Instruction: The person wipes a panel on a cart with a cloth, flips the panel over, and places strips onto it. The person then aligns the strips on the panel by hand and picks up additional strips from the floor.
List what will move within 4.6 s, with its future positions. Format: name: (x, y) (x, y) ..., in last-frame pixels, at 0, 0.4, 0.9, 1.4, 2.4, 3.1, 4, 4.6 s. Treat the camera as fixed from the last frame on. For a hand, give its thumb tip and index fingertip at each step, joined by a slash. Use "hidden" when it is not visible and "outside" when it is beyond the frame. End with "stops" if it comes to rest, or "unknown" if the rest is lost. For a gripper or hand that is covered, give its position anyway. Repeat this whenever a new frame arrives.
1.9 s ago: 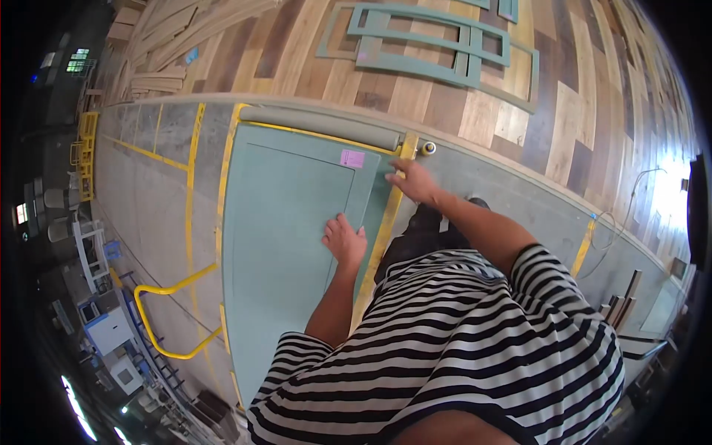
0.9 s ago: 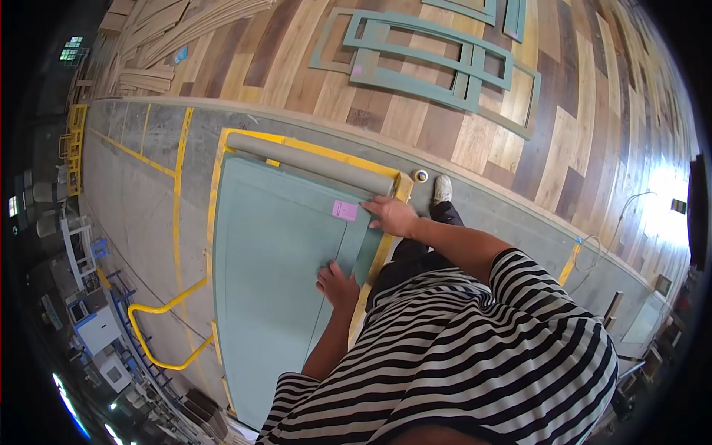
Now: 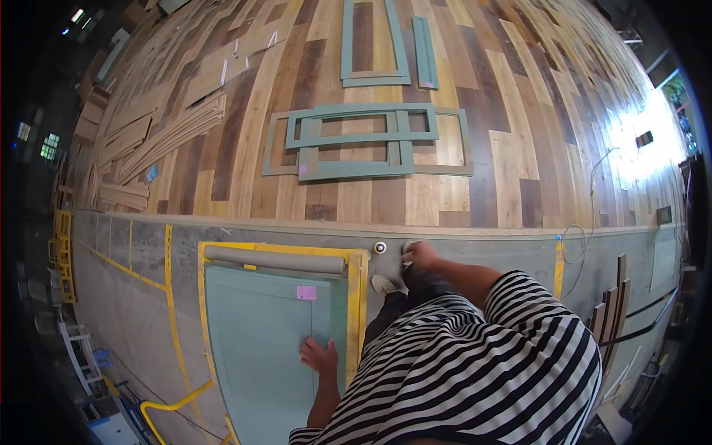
left hand: (331, 344)/(312, 340) (379, 272)/(365, 263) (484, 194)/(476, 198) (519, 82)/(513, 87) (473, 37)/(472, 43) outside outside outside
right hand: (406, 258)/(408, 254) (508, 247)/(508, 249) (574, 227)/(571, 230) (591, 144)/(587, 149) outside outside outside outside

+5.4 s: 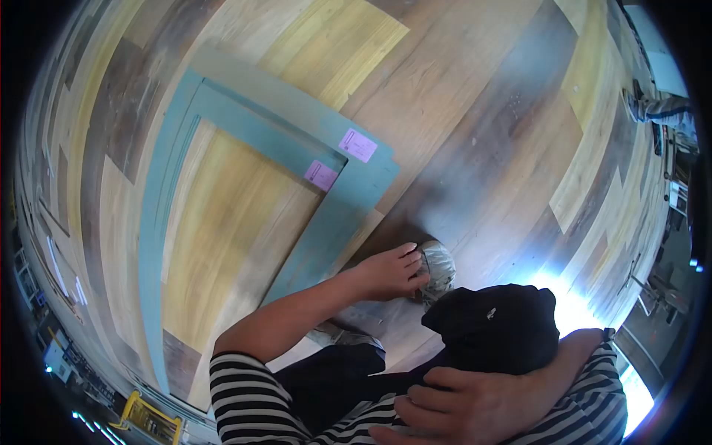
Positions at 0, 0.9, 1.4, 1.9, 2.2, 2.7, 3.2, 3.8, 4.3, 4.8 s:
long green rectangular frame with pink label: (236, 234) (236, 234) (236, 234) (236, 234) (228, 261) (232, 272) stops
left hand: (407, 279)/(412, 261) (316, 248)/(302, 228) (317, 248)/(303, 230) (317, 248)/(303, 231) (317, 248)/(303, 231) (329, 258)/(303, 233) (335, 265)/(310, 240) stops
right hand: (433, 434)/(396, 427) outside outside outside outside outside outside outside outside outside

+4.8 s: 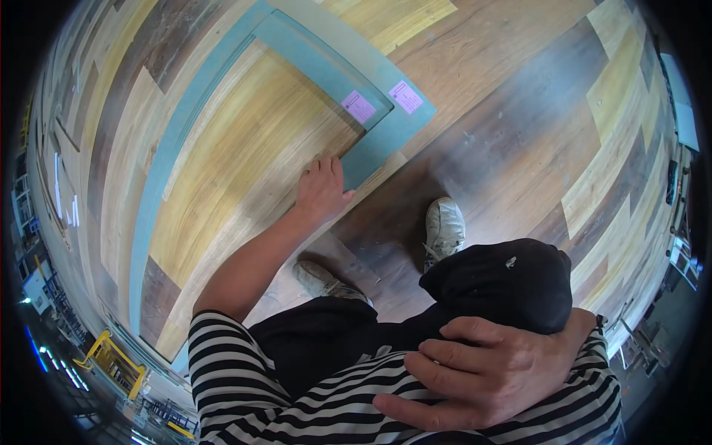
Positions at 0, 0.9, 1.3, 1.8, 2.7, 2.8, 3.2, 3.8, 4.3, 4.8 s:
long green rectangular frame with pink label: (247, 184) (236, 188) (228, 197) (222, 174) (222, 175) (224, 174) (227, 174) (189, 224) (161, 289) (157, 311)
left hand: (350, 192)/(333, 164) (351, 196)/(333, 167) (343, 206)/(325, 167) (310, 194)/(286, 158) (300, 198)/(287, 170) (300, 198)/(288, 168) (295, 221)/(281, 188) (269, 296)/(264, 284) (227, 358)/(222, 354) (186, 341)/(181, 333)
right hand: (433, 397)/(385, 400) (411, 147)/(406, 120) (402, 91)/(411, 87) (386, 48)/(390, 50) (396, 112)/(381, 98) (377, 150)/(361, 138) (329, 181)/(311, 164) (309, 191)/(284, 168) (230, 326)/(220, 307) (199, 328)/(194, 311)

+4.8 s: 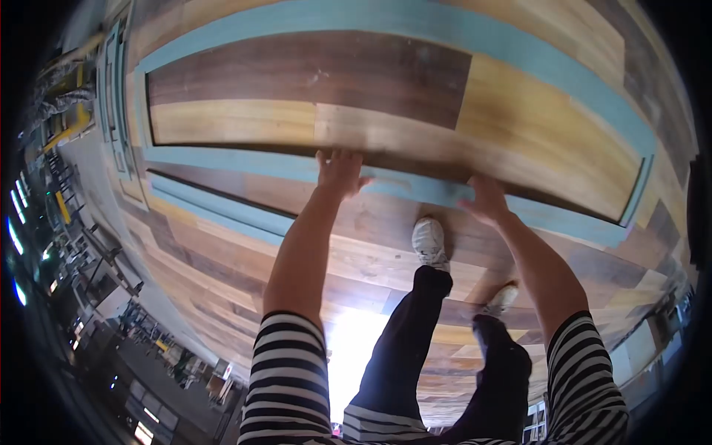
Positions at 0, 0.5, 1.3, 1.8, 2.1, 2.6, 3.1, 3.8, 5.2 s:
long green rectangular frame with pink label: (395, 106) outside hidden hidden hidden hidden hidden hidden hidden
left hand: (369, 180)/(356, 158) (228, 134)/(241, 55) unknown
right hand: (462, 206)/(471, 181) (618, 212)/(609, 140) unknown

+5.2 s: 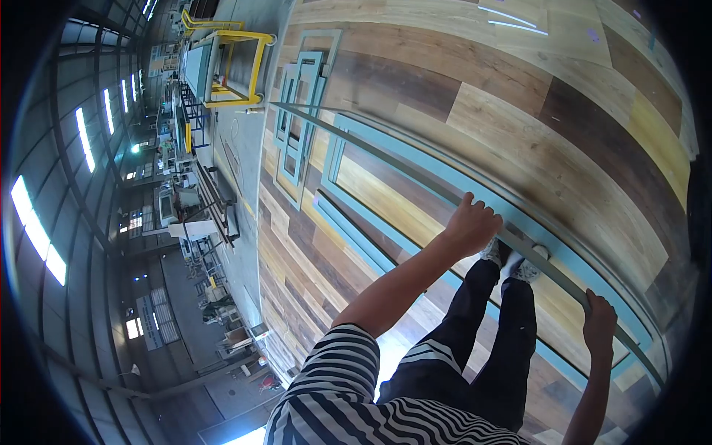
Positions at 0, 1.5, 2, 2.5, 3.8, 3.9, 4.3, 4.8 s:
long green rectangular frame with pink label: (506, 225) (506, 224) (498, 234) (472, 258) (218, 245) (217, 237) (204, 232) (194, 223)
left hand: (481, 231)/(491, 222) (495, 233)/(505, 212) (479, 214)/(482, 217) (457, 252)/(463, 251) (200, 231)/(215, 226) (201, 223)/(214, 219) (193, 223)/(199, 222) (187, 219)/(191, 218)
right hand: (589, 311)/(591, 293) (576, 305)/(583, 285) (570, 323)/(578, 300) (561, 367)/(571, 346) (240, 306)/(249, 295) (235, 290)/(243, 279) (215, 260)/(221, 254) (200, 246)/(205, 238)

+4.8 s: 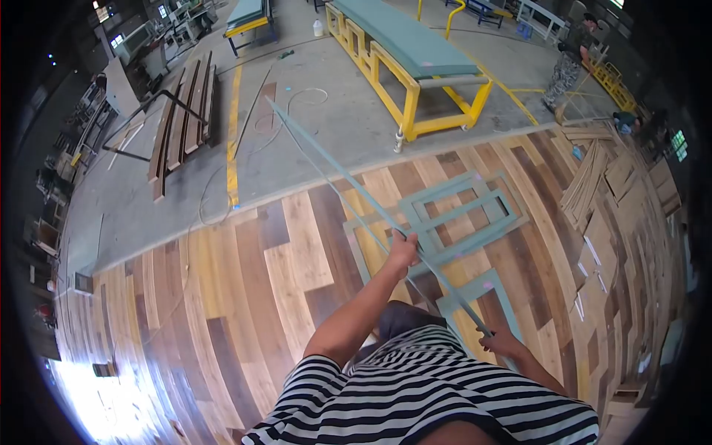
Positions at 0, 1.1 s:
long green rectangular frame with pink label: (421, 258) (314, 61)
left hand: (416, 233)/(408, 233) (317, 52)/(314, 54)
right hand: (480, 342)/(479, 331) (336, 90)/(339, 92)

